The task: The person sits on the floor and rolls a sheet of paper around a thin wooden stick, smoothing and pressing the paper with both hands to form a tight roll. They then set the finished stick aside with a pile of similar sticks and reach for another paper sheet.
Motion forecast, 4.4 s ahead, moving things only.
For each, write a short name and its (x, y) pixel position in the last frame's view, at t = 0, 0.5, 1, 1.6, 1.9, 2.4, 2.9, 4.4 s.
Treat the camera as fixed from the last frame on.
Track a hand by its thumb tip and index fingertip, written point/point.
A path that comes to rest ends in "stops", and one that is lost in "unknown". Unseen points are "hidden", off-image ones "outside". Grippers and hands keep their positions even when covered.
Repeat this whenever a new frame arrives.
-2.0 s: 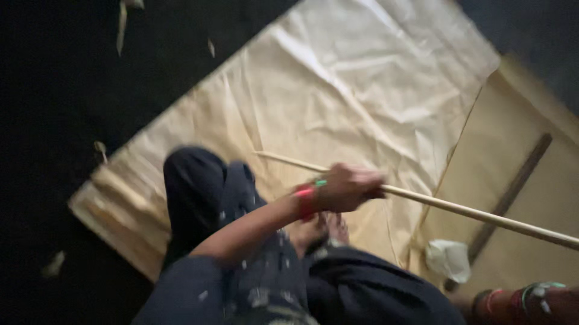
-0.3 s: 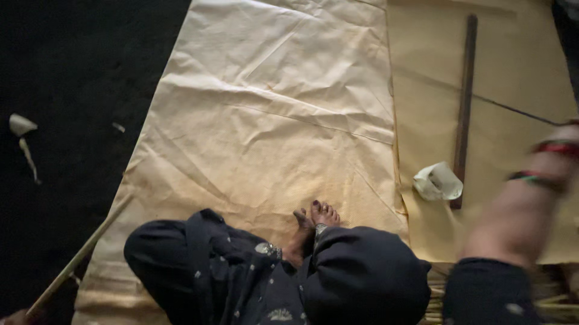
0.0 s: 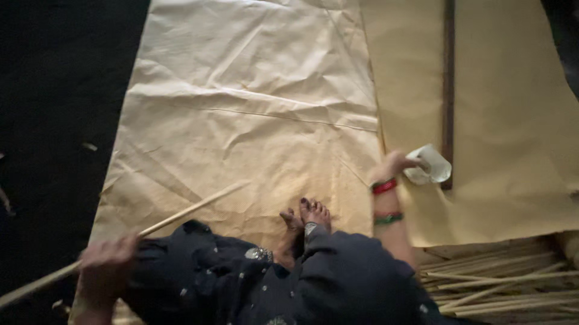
rolled paper tube: (109, 253) (344, 281) (517, 302) (535, 302) (535, 302) (535, 302) (535, 302) hidden
white plastic glue container: (427, 165) (427, 165) (427, 165) (427, 165) (427, 165) (428, 161) (425, 237) hidden
dark wooden bar: (449, 90) (449, 90) (449, 90) (449, 90) (449, 90) (449, 90) (449, 90) outside
tan paper sheet: (470, 117) (470, 117) (470, 117) (500, 176) (509, 143) (496, 155) (530, 151) (403, 118)
left hand: (140, 242)/(133, 235) (299, 187)/(300, 160) (267, 203)/(260, 180) (299, 198)/(300, 184) (388, 196)/(398, 188) (392, 174)/(394, 178) (391, 246)/(389, 246) (272, 93)/(268, 93)
right hand: (399, 147)/(393, 138) (385, 235)/(391, 230) (467, 312)/outside (413, 232)/(427, 222) (398, 220)/(409, 212) (407, 226)/(423, 224) (477, 213)/(502, 209) (545, 220)/(552, 224)

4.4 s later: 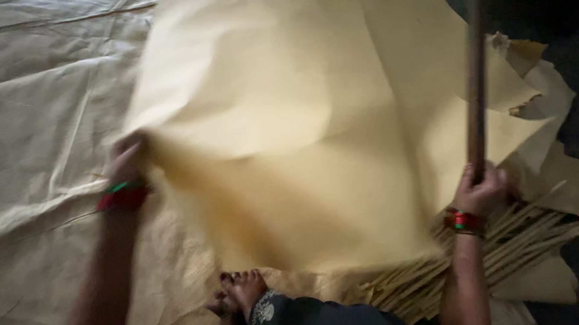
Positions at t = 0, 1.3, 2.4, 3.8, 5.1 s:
thin metal rod: hidden (218, 123) (81, 228) (127, 265) (134, 278)
dark wooden bar: (476, 90) (275, 172) stops
tan paper sheet: (299, 117) (97, 208) (119, 277) (119, 203) (122, 192)
left hand: (147, 154)/(144, 155) (144, 309)/(127, 287) outside unknown
right hand: (468, 167)/(476, 168) (284, 170)/(282, 168) (213, 143)/(216, 141) (229, 272)/(221, 241) (260, 212)/(264, 202)

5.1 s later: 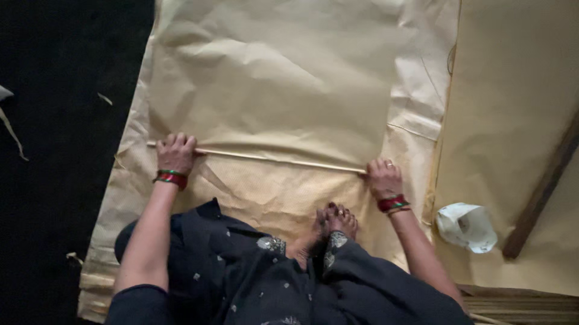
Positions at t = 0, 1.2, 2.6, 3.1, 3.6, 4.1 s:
thin metal rod: (271, 159) (293, 166) (299, 160) (293, 162) (288, 163) (281, 166)
tan paper sheet: (271, 77) (299, 107) (316, 90) (310, 109) (299, 105) (294, 113)
left hand: (208, 150)/(196, 141) (272, 156)/(273, 152) (230, 147)/(217, 139) (230, 151)/(217, 144) (260, 157)/(257, 151) (223, 157)/(211, 151)
right hand: (359, 172)/(369, 167) (305, 162)/(309, 158) (383, 175)/(395, 175) (383, 178)/(393, 177) (324, 170)/(326, 163) (346, 177)/(356, 172)

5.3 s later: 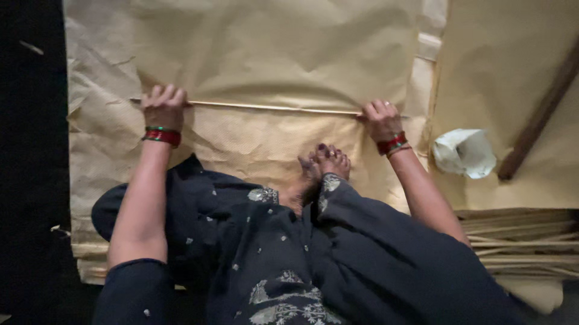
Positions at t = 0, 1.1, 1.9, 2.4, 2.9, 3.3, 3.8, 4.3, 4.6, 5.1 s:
thin metal rod: (270, 108) (267, 113) (269, 110) (274, 106) (272, 108) (272, 116) (265, 117) (269, 117) (269, 114) (271, 122)
tan paper sheet: (276, 50) (274, 59) (283, 61) (284, 61) (285, 59) (281, 69) (276, 71) (275, 73) (276, 73) (283, 75)
left hand: (192, 103)/(182, 101) (199, 103)/(199, 102) (189, 105)/(182, 107) (200, 105)/(180, 90) (211, 103)/(180, 88) (263, 118)/(261, 112) (193, 114)/(183, 111) (184, 107)/(179, 111) (187, 108)/(181, 107) (222, 119)/(217, 113)
right hand: (356, 117)/(367, 113) (322, 113)/(329, 113) (376, 120)/(382, 120) (347, 120)/(379, 106) (350, 124)/(380, 110) (289, 121)/(286, 111) (356, 131)/(367, 126) (368, 130)/(376, 126) (374, 126)/(375, 122) (344, 136)/(355, 127)

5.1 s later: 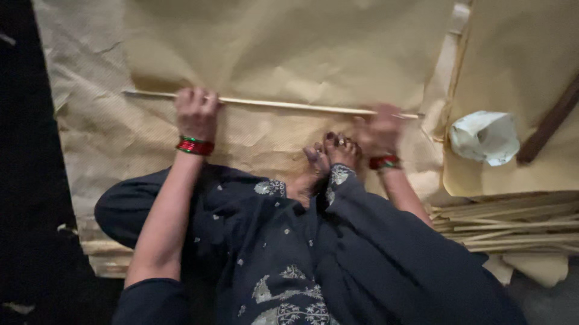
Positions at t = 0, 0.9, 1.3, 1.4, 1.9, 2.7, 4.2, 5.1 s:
thin metal rod: (273, 104) (270, 106) (271, 99) (271, 100) (272, 114) (282, 107) (272, 109) (258, 108)
tan paper sheet: (285, 50) (278, 59) (272, 54) (274, 47) (271, 60) (296, 64) (285, 68) (256, 49)
left hand: (220, 101)/(215, 95) (235, 101)/(230, 102) (236, 97)/(231, 94) (236, 100)/(230, 96) (186, 108)/(175, 104) (194, 98)/(186, 91) (220, 109)/(199, 86) (232, 109)/(223, 106)
right hand: (352, 116)/(364, 106) (361, 117)/(367, 116) (363, 112)/(366, 101) (361, 114)/(366, 108) (390, 130)/(402, 126) (402, 127)/(406, 115) (363, 131)/(394, 110) (311, 111)/(320, 104)

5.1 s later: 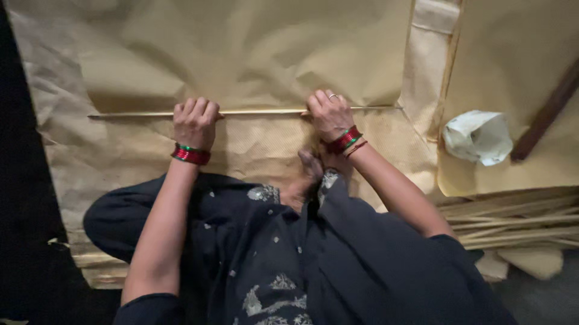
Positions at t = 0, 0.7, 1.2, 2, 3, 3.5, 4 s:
thin metal rod: (249, 112) (247, 116) (244, 113) (254, 102) (258, 83) (249, 122) (254, 108)
tan paper sheet: (244, 52) (245, 62) (244, 64) (263, 58) (260, 33) (253, 63) (256, 62)
left hand: (223, 114)/(213, 111) (215, 116)/(205, 116) (212, 115)/(209, 117) (245, 109)/(205, 90) (257, 87)/(255, 82) (258, 121)/(257, 112) (262, 110)/(257, 101)
right hand: (303, 113)/(312, 106) (354, 115)/(370, 109) (362, 111)/(365, 104) (329, 102)/(374, 82) (332, 78)/(372, 46) (273, 100)/(301, 73) (279, 53)/(311, 23)

